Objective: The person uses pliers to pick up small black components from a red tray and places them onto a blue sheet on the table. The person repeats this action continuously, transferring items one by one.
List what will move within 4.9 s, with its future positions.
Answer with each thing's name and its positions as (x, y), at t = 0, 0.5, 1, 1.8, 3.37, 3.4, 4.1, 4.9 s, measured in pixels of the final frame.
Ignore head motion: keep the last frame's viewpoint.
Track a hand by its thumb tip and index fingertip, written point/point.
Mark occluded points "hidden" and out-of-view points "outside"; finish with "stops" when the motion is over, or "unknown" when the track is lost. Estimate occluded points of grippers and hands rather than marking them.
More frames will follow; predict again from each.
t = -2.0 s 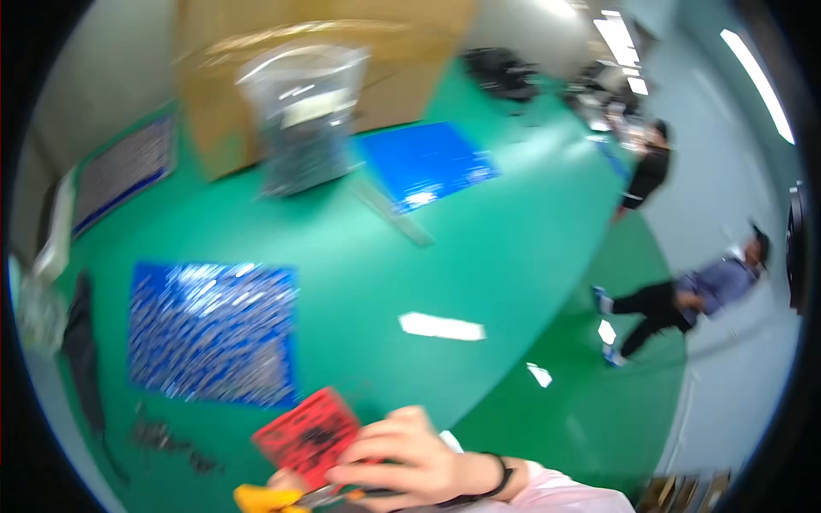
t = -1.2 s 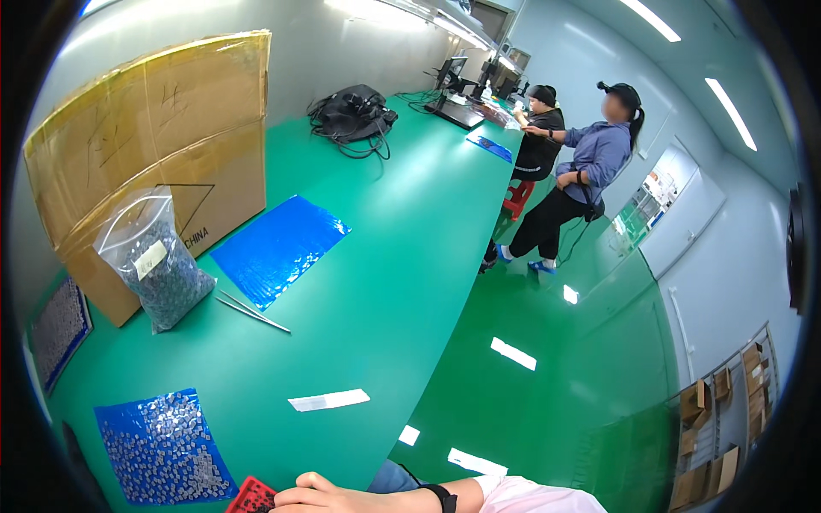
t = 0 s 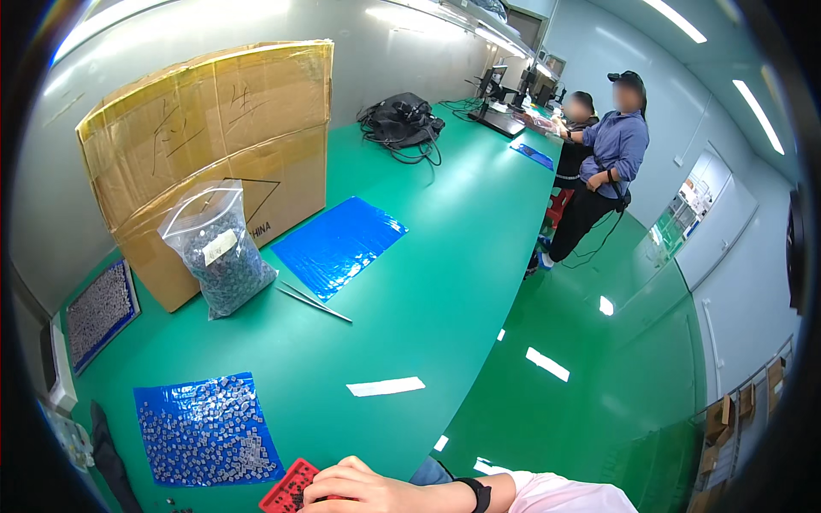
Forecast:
black and orange cutting pliers: hidden hidden (358, 511) (360, 489) (414, 346) stops
flat metal blade with taped end: (386, 386) (386, 386) (386, 386) (386, 386) (385, 383) (384, 383) outside outside
right hand: outside outside outside/(341, 499) (378, 496)/(352, 475) (413, 386)/(394, 369) (412, 384)/(393, 370) (379, 511)/(384, 505) outside/(374, 509)

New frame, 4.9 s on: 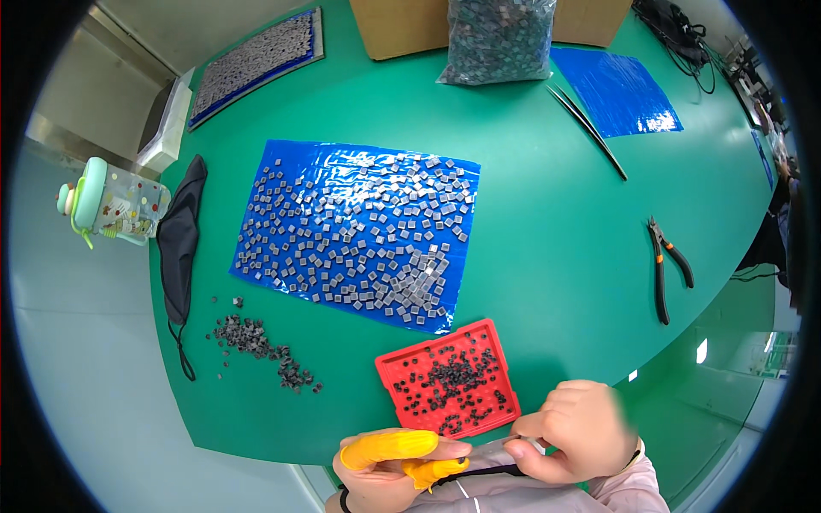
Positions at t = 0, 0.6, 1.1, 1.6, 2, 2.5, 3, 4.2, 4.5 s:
flat metal blade with taped end: (505, 449) (504, 445) (507, 447) (509, 453) (499, 445) (512, 455) (494, 460) (498, 450) (497, 452)
small dark square component: (462, 459) (462, 462) (462, 465) (450, 460) (441, 453) (437, 454) (447, 458) (450, 454) (453, 456)
left hand: (444, 461)/(415, 424) (438, 450)/(425, 443) (445, 452)/(427, 444) (444, 458)/(434, 441) (420, 442)/(424, 427) (424, 450)/(429, 431) (440, 454)/(431, 439) (442, 450)/(436, 434) (439, 450)/(441, 436)
right hand: (504, 437)/(518, 434) (507, 447)/(510, 443) (501, 448)/(502, 447) (514, 439)/(513, 435) (510, 445)/(494, 422) (518, 451)/(508, 429) (505, 453)/(487, 436) (532, 441)/(490, 428) (536, 438)/(495, 432)

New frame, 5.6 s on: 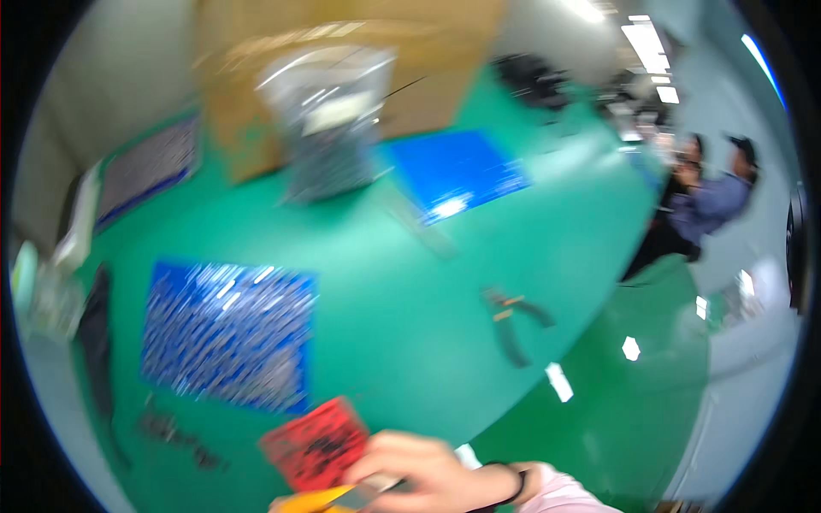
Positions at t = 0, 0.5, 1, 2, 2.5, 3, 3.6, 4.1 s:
flat metal blade with taped end: (366, 492) hidden hidden hidden (412, 337) hidden hidden (426, 350)
left hand: (340, 498)/(333, 491) (296, 461)/(290, 446) (293, 453)/(290, 438) (239, 449)/(232, 425) (213, 456)/(206, 434) (200, 418)/(196, 397) (202, 412)/(202, 390) (184, 425)/(182, 408)
right hand: (370, 497)/(349, 480) (353, 472)/(346, 461) (339, 472)/(334, 461) (368, 418)/(364, 395) (414, 353)/(416, 342) (421, 365)/(432, 348) stops

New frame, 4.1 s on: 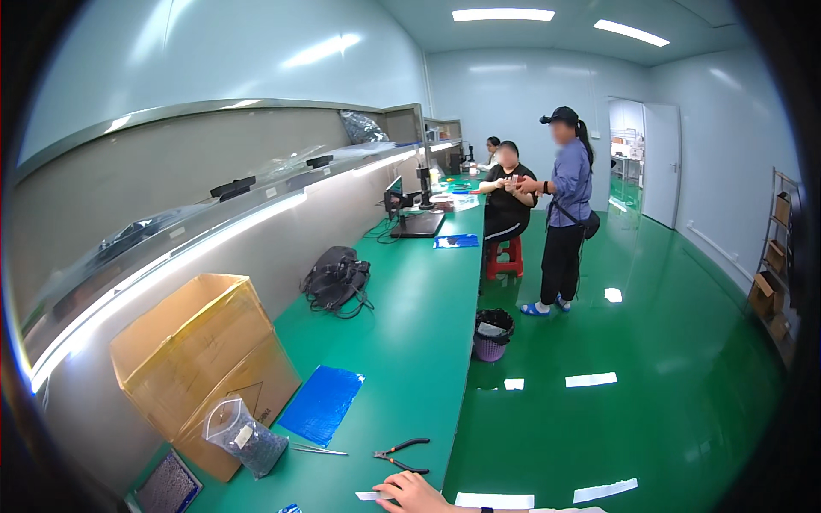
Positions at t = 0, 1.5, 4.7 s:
right hand: (380, 504)/(379, 493) (397, 499)/(385, 489) (412, 476)/(395, 466)

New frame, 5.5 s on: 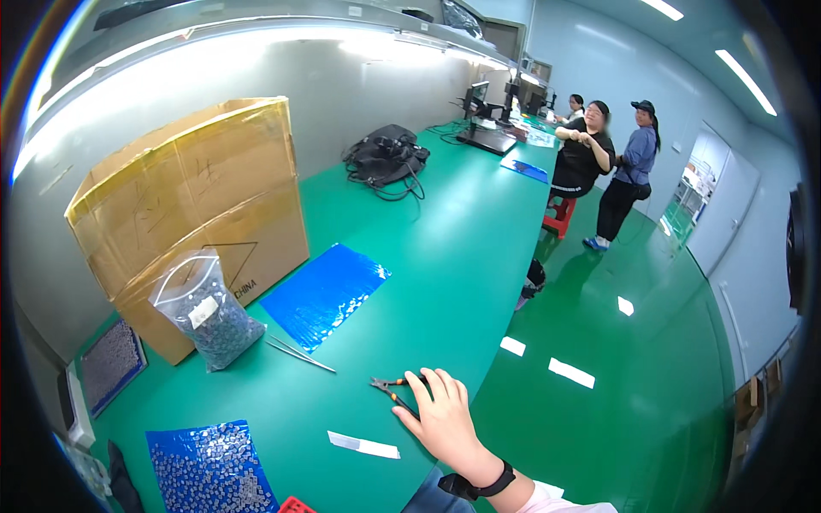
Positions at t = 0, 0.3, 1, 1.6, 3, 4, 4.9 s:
black and orange cutting pliers: (400, 391) (396, 394) outside outside hidden outside outside
right hand: (398, 408)/(410, 376) (398, 402)/(406, 382) outside/(334, 504) outside outside outside outside

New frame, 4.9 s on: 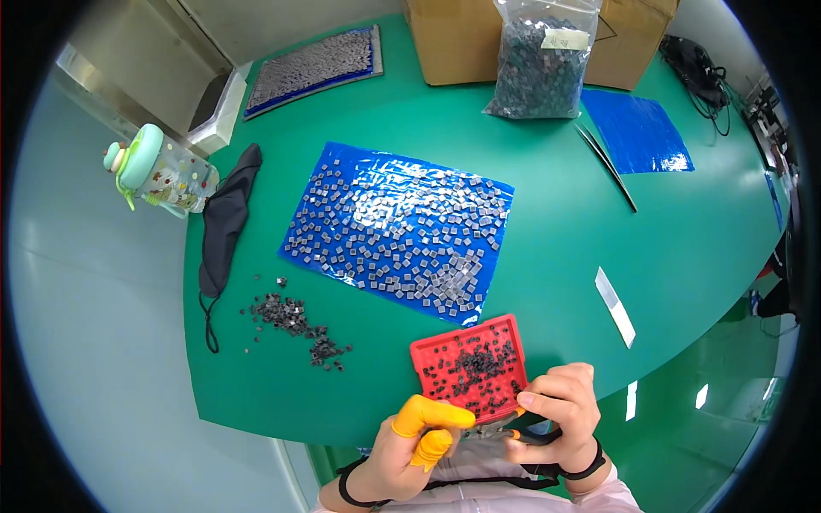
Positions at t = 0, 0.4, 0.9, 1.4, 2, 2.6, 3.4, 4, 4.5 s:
black and orange cutting pliers: (516, 427) (517, 427) (508, 433) (516, 425) (527, 414) (532, 383) stops
small dark square component: hidden (467, 436) (455, 447) (451, 441) (446, 432) (388, 355) (331, 265) hidden hidden
left hand: (448, 436)/(456, 418) (459, 433)/(461, 418) (454, 446)/(460, 438) (437, 417)/(452, 395) (446, 411)/(441, 420) (303, 389)/(311, 364) (304, 288)/(314, 263) (301, 365)/(300, 345) (316, 386)/(323, 368)
right hand: (501, 434)/(520, 399) (499, 437)/(520, 396) (493, 443)/(506, 404) (495, 436)/(518, 395) (506, 426)/(534, 385) (533, 401)/(544, 364) stops

